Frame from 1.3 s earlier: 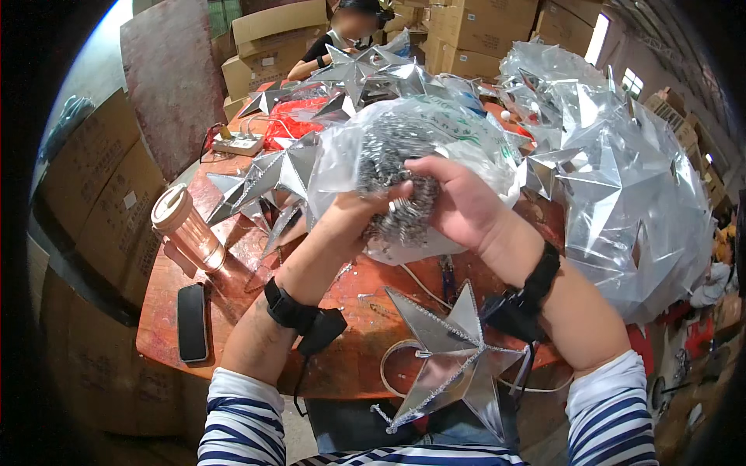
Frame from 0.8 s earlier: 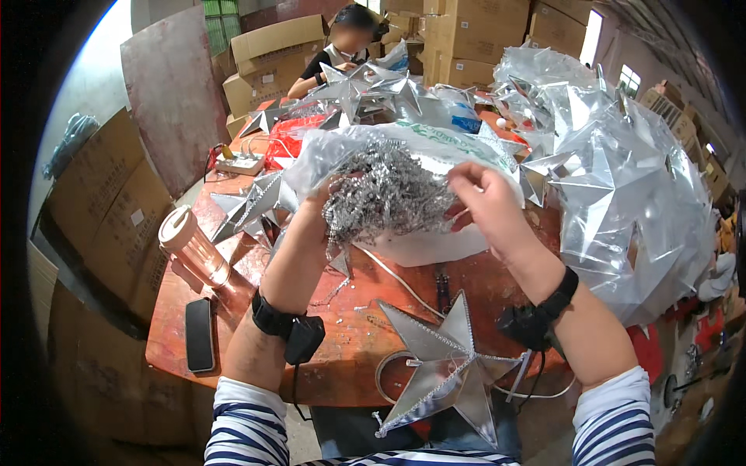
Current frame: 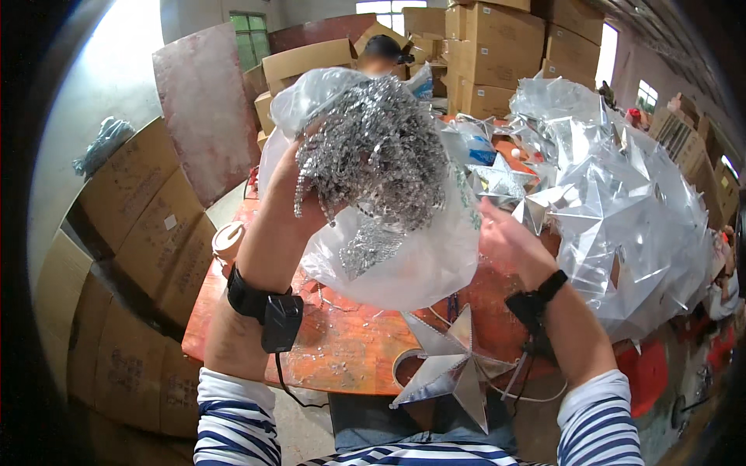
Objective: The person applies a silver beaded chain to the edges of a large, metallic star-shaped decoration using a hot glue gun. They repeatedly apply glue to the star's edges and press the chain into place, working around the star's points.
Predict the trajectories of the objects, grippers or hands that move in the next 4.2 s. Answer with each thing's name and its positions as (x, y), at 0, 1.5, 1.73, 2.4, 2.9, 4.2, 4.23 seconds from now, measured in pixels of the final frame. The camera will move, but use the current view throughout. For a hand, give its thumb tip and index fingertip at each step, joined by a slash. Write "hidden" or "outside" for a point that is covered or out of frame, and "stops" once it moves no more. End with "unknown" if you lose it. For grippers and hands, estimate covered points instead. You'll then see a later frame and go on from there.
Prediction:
white plastic bag with green print: (390, 239) (299, 216) (250, 213) (252, 175) (374, 131) (171, 288) (171, 290)
tangled bundle of silver bead chains: (375, 157) (324, 332) (311, 337) (322, 335) (329, 321) (292, 303) (292, 303)
left hand: (290, 135)/(346, 114) (321, 341)/(284, 302) (314, 332)/(272, 294) (337, 319)/(328, 298) (338, 303)/(330, 288) (198, 312)/(210, 311) (198, 314)/(210, 311)
right hand: (480, 206)/(464, 205) (324, 116)/(311, 117) (235, 88)/(239, 90) (261, 19)/(269, 24) (494, 28)/(480, 25) (353, 248)/(348, 251) (352, 245)/(348, 248)

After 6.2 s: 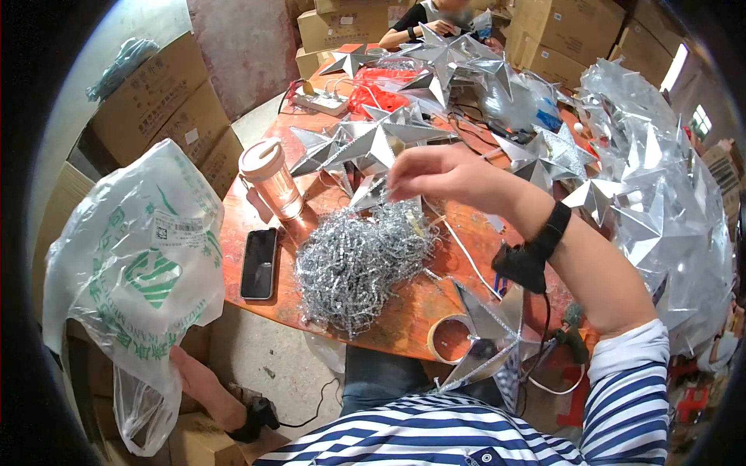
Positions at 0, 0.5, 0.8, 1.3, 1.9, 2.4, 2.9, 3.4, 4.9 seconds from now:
white plastic bag with green print: (140, 268) (162, 284) (165, 273) (181, 278) (299, 142) (356, 232) (338, 241) (201, 359) hidden
left hand: (167, 347)/(153, 341) (176, 357)/(165, 350) (179, 355)/(167, 348) (186, 345)/(174, 334) (268, 304)/(269, 267) (293, 318)/(280, 279) (236, 309)/(209, 280) (197, 408)/(188, 412) (421, 228)/(430, 218)
right hand: (420, 187)/(401, 182) (442, 226)/(436, 219) (428, 203)/(430, 199) (412, 226)/(417, 219) outside (452, 271)/(439, 260) (462, 263)/(411, 209) (666, 381)/(647, 368) (607, 365)/(597, 361)

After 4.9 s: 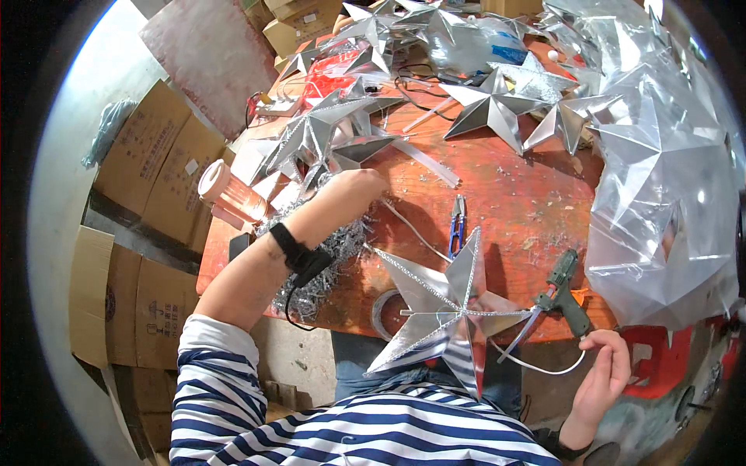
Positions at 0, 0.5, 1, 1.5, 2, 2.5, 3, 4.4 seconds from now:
tangled bundle of silver bead chains: (326, 254) (314, 252) (308, 256) (304, 258) (295, 267) stops
large silver star with beaded edges: (455, 312) (455, 312) (455, 312) (455, 312) (455, 312) (457, 311) (400, 298) (402, 295)
dark green hot glue gun: (562, 294) (562, 294) (562, 294) (562, 294) (563, 287) (562, 277) (564, 281) (468, 349)
left hand: (373, 202)/(382, 190) (330, 246)/(321, 239) (325, 241)/(321, 222) (335, 228)/(327, 217) (409, 364)/(392, 311) (415, 338)/(409, 303) (353, 340)/(351, 304) (352, 317)/(369, 310)
right hand: (605, 345)/(592, 338) (614, 331)/(600, 325) (613, 340)/(624, 307) (603, 381)/(622, 348) (571, 317)/(593, 287) (563, 301)/(581, 273) (569, 304)/(583, 277) (473, 424)/(493, 333)

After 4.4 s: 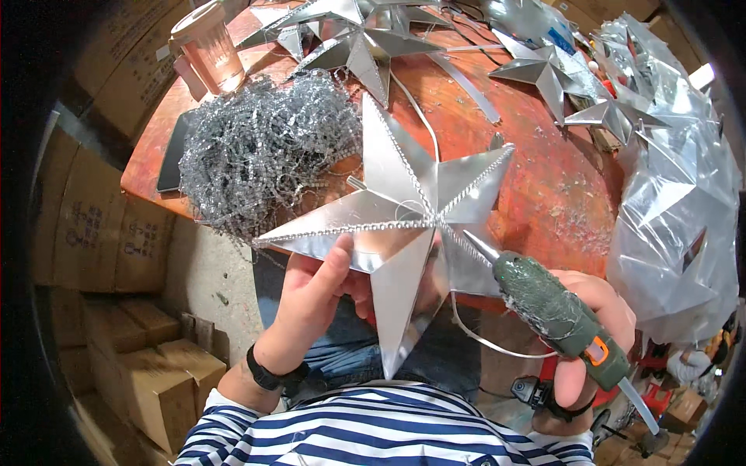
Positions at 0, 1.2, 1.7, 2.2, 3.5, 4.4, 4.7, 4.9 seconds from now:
dark green hot glue gun: (554, 312) (535, 277) (538, 323) (526, 358) (568, 360) (568, 259) stops
single silver bead chain strand: hidden hidden hidden hidden hidden (304, 292) (328, 364) (328, 362)
left hand: (344, 241)/(363, 237) (386, 266)/(384, 255) (384, 266)/(385, 257) (386, 264)/(386, 255) (370, 294)/(372, 256) (334, 338)/(333, 331) (349, 420)/(339, 409) (359, 445)/(346, 429)
right hand: (538, 416)/(558, 298) (570, 354)/(556, 275) (538, 328)/(549, 300) (531, 348)/(542, 333) (555, 411)/(571, 336) (610, 311)/(607, 295) (559, 413)/(562, 378) (466, 448)/(474, 429)

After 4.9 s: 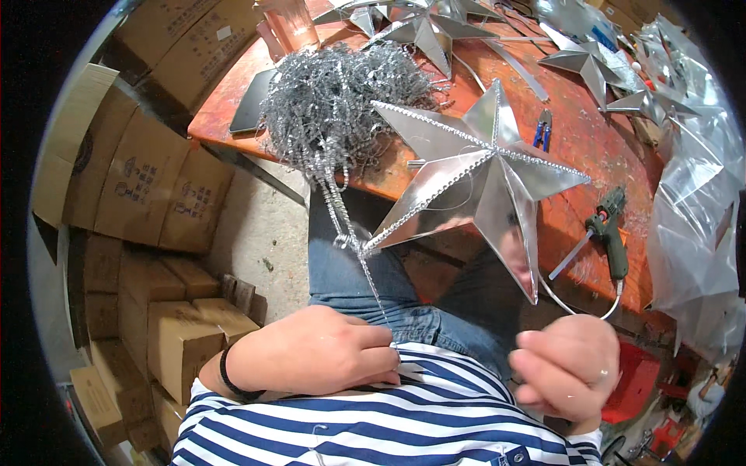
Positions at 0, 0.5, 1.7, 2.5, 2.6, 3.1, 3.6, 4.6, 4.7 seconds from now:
single silver bead chain strand: (375, 291) (385, 308) (452, 369) (520, 349) (527, 362) (523, 384) (532, 353) (526, 250) (524, 245)
left hand: (389, 387)/(379, 367) (376, 403)/(372, 383) (464, 345)/(479, 334) (348, 272)/(348, 259) (321, 294)/(326, 267) (504, 376)/(504, 355) (488, 345)/(506, 328) (507, 183)/(481, 177) (507, 172)/(480, 168)
right hand: (506, 388)/(517, 361) (406, 365)/(387, 347) (467, 409)/(454, 399) (529, 406)/(526, 389) (523, 403)/(524, 388) (522, 402)/(530, 389) (528, 380)/(543, 352) (547, 340)/(539, 339) (547, 340)/(539, 337)

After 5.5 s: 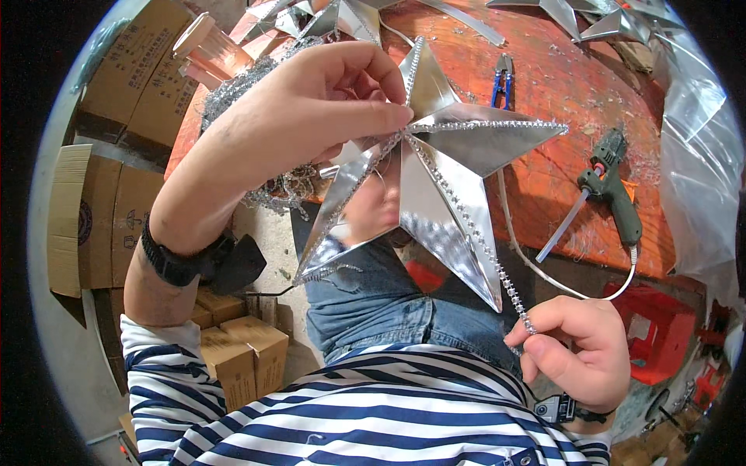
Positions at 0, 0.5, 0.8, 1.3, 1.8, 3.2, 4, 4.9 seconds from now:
left hand: (408, 115)/(393, 107) (403, 130)/(391, 117) (406, 130)/(394, 120) (404, 128)/(391, 120) (406, 128)/(390, 117) (404, 126)/(393, 119) (406, 127)/(396, 120) (399, 113)/(398, 110)
right hand: (528, 345)/(520, 339) (524, 341)/(516, 344) (518, 337)/(511, 343) (514, 342)/(506, 347) (513, 336)/(509, 352) (512, 339)/(512, 356) (511, 331)/(512, 353) (484, 302)/(476, 293)

